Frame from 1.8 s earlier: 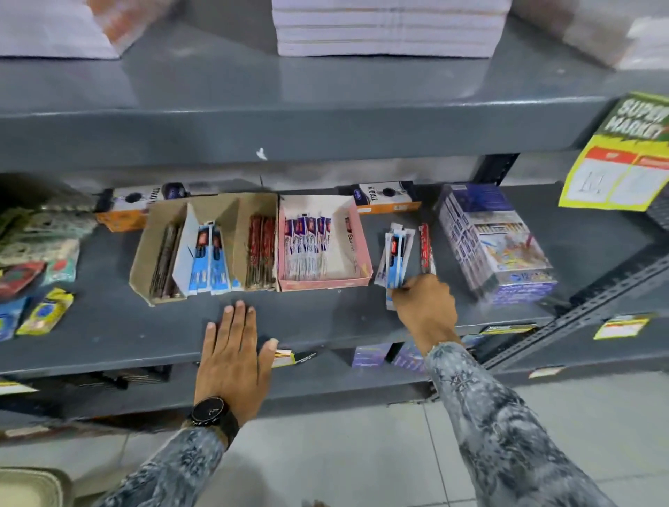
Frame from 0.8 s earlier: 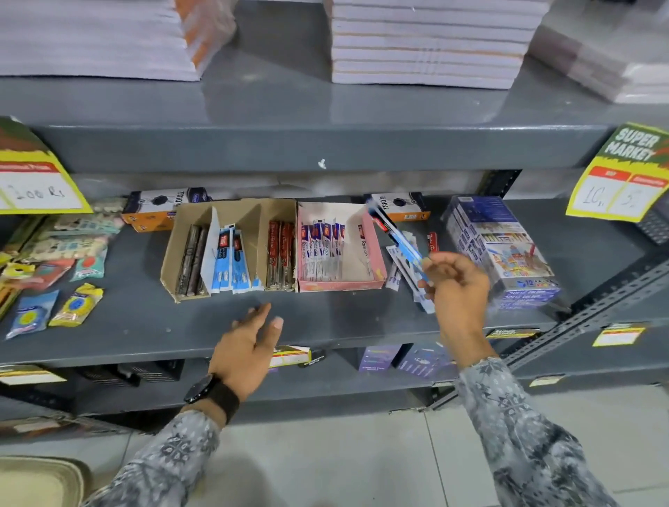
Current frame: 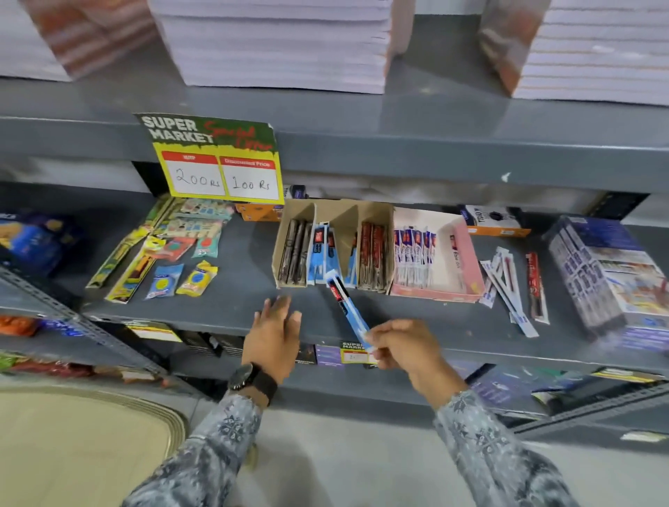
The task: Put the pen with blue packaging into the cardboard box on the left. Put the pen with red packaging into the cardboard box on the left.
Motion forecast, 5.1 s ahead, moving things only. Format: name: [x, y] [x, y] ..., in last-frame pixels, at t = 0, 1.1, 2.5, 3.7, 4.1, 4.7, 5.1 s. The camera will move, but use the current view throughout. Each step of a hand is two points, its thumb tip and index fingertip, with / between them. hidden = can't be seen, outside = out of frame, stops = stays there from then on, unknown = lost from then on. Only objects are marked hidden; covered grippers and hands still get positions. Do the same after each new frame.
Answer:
pen in blue packaging: [348, 308] [348, 255] stops
pen in blue packaging: [509, 299] [504, 291] [367, 326] [320, 253] stops
pen in red packaging: [534, 285] [534, 285] [534, 285] [530, 280] [523, 243] [388, 301] [404, 261]
left hand: [295, 313]/[288, 296] [355, 326]/[338, 296] [336, 291]/[338, 290] [374, 333]/[358, 298] [373, 317]/[358, 298] [353, 290]/[356, 294] [336, 317]/[327, 294]
right hand: [367, 341]/[371, 341] [528, 316]/[531, 321] [397, 356]/[399, 352] [535, 313]/[537, 319] [527, 292]/[531, 283] [433, 320]/[436, 314] [413, 294]/[421, 296]

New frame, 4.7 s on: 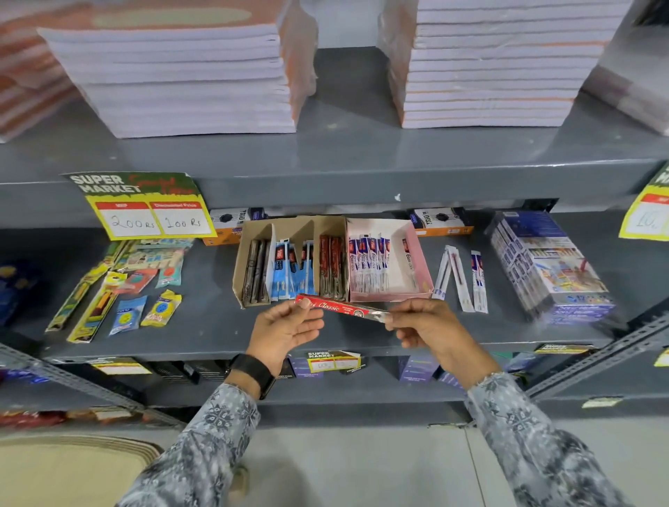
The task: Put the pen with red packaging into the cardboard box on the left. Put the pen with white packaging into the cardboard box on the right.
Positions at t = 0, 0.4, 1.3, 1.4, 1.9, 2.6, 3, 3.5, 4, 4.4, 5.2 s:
pen in red packaging: [343, 308] [355, 269] [336, 266] stops
pen in white packaging: [460, 278] [460, 278] [459, 274] [457, 273] [356, 320] [352, 338] [409, 251] [405, 263] stops
pen in white packaging: [479, 281] [479, 281] [479, 281] [479, 281] [479, 281] [479, 281] [479, 281] [481, 275] [479, 277] [472, 276] [367, 324]
left hand: [307, 303]/[313, 306] [298, 329]/[289, 309] [301, 340]/[288, 312] [299, 343]/[286, 312] [303, 292]/[324, 308] [329, 330]/[331, 305] [319, 336]/[306, 307] [319, 341]/[306, 311] [320, 340]/[306, 310] [318, 341]/[305, 311] [321, 310]/[322, 305]
right hand: [383, 322]/[386, 315] [364, 299]/[372, 301] [467, 299]/[475, 306] [469, 301]/[469, 303] [409, 305]/[404, 309] [374, 350]/[371, 337] [412, 275]/[412, 269] [469, 303]/[486, 312] [469, 303]/[480, 309] [480, 307]/[478, 313] [398, 336]/[400, 327]

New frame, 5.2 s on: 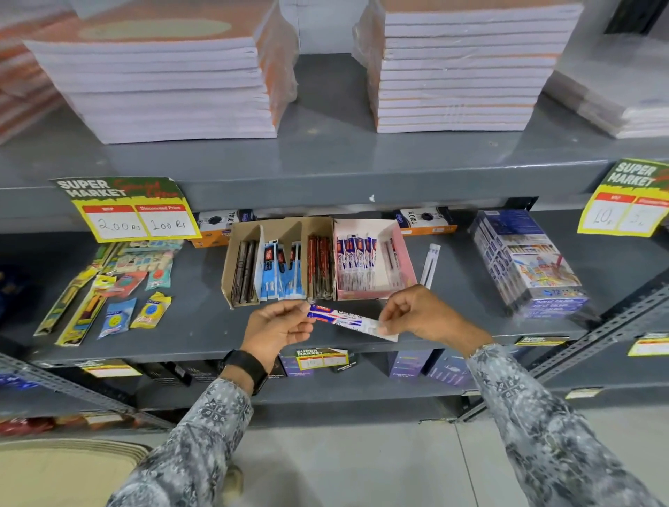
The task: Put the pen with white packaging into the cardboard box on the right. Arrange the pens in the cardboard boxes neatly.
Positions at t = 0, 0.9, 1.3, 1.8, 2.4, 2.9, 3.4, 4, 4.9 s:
pen in white packaging: [351, 321] [366, 259] [366, 259] [366, 259] [366, 259] [366, 259] [366, 259] hidden hidden
pen in white packaging: [430, 267] [428, 263] [419, 265] [441, 298] [356, 350] [343, 358] [375, 257] [369, 251] hidden
left hand: [307, 308]/[308, 304] [303, 337]/[286, 310] [302, 339]/[286, 310] [302, 338]/[286, 312] [327, 307]/[342, 321] [324, 350]/[328, 330] [299, 331]/[283, 304] [337, 277]/[336, 264] [345, 270]/[333, 243]
right hand: [382, 332]/[383, 323] [417, 287]/[428, 293] [428, 293]/[439, 295] [445, 329]/[453, 346] [409, 331]/[402, 334] [371, 359]/[368, 351] [388, 283]/[391, 283] [379, 270]/[388, 267] [392, 258]/[393, 255]

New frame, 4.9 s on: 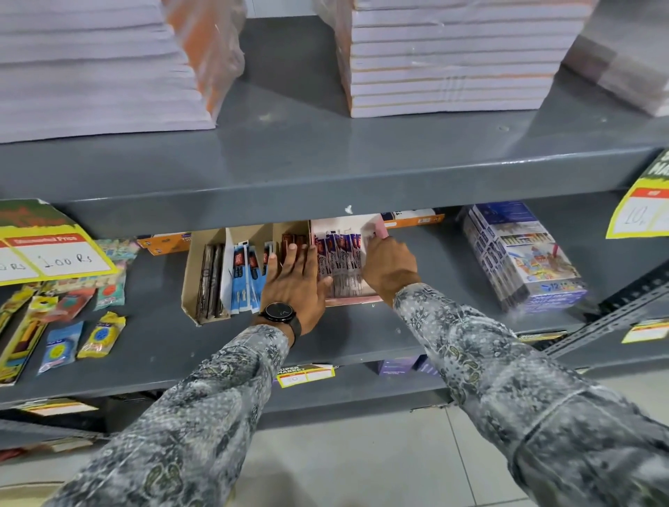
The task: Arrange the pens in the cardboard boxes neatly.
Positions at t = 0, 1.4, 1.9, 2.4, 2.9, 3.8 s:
left hand: [326, 275]/[310, 244] [324, 277]/[311, 246] [304, 271]/[291, 243] [248, 295]/[238, 259] [216, 300]/[206, 264] [223, 311]/[215, 274]
right hand: [377, 256]/[378, 252] [329, 286]/[322, 261] [326, 258]/[320, 236] [291, 313]/[295, 275] [275, 283]/[259, 259] [245, 307]/[246, 270]

